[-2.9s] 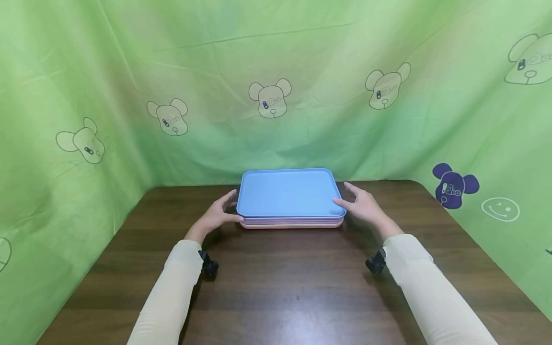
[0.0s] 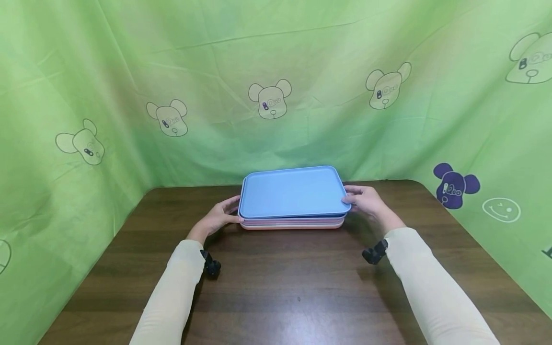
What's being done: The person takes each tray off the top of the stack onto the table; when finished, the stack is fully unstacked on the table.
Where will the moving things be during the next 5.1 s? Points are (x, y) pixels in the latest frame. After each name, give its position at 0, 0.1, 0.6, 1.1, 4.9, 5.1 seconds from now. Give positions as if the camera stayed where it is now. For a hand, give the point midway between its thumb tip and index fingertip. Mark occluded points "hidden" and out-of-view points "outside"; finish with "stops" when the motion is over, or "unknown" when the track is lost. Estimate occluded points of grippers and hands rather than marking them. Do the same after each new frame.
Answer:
sky blue plastic tray: (292, 192) (293, 192) (304, 191) (315, 191) hidden hidden
right hand: (357, 193) (358, 193) (368, 193) (381, 195) unknown

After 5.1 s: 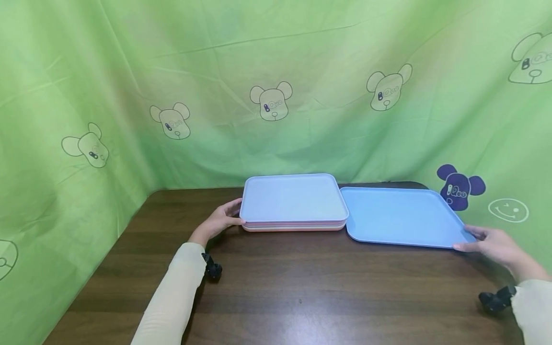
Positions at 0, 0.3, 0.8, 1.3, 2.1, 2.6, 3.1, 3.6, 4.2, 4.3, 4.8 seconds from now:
sky blue plastic tray: hidden (401, 215) (397, 208) stops

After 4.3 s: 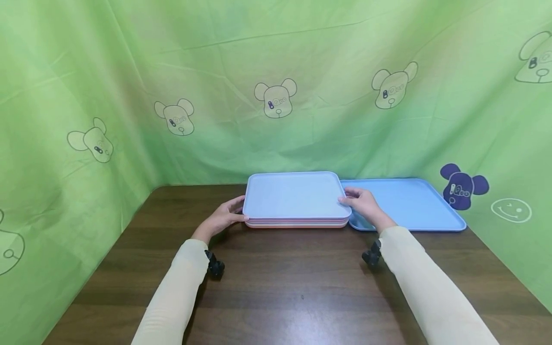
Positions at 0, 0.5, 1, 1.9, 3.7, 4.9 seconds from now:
pale blue plastic tray: (296, 196) (295, 195) (296, 193) (296, 193) (309, 224) (302, 271)
right hand: (356, 193) (356, 194) (357, 191) (356, 191) (376, 216) (380, 265)

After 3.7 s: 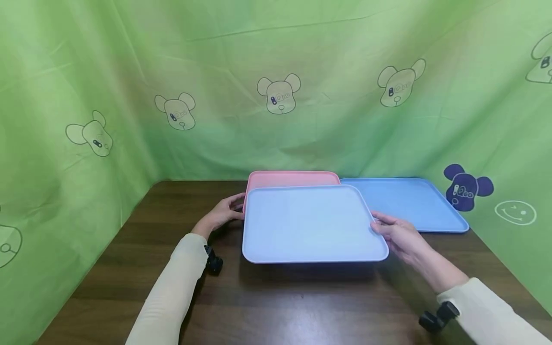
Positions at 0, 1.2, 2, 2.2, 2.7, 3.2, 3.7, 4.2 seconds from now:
pale blue plastic tray: (310, 223) (302, 270) stops
right hand: (379, 217) (381, 266) (377, 268) (376, 271) (377, 271) (378, 269) (379, 270) (380, 260)

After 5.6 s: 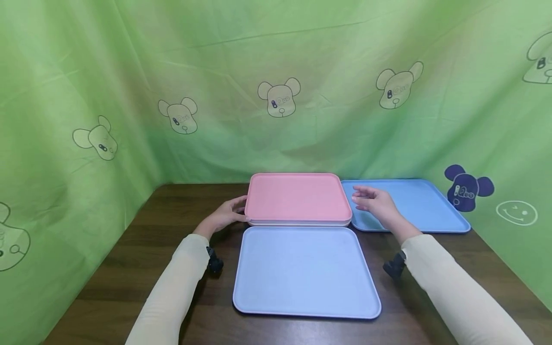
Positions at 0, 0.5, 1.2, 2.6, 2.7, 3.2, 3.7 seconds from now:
pink plastic tray: (297, 196) (297, 196) (297, 196) (298, 193) (298, 193) (303, 193) (311, 192)
right hand: (368, 192) (361, 191) (355, 193) (357, 189) (357, 188) (362, 188) (372, 189)

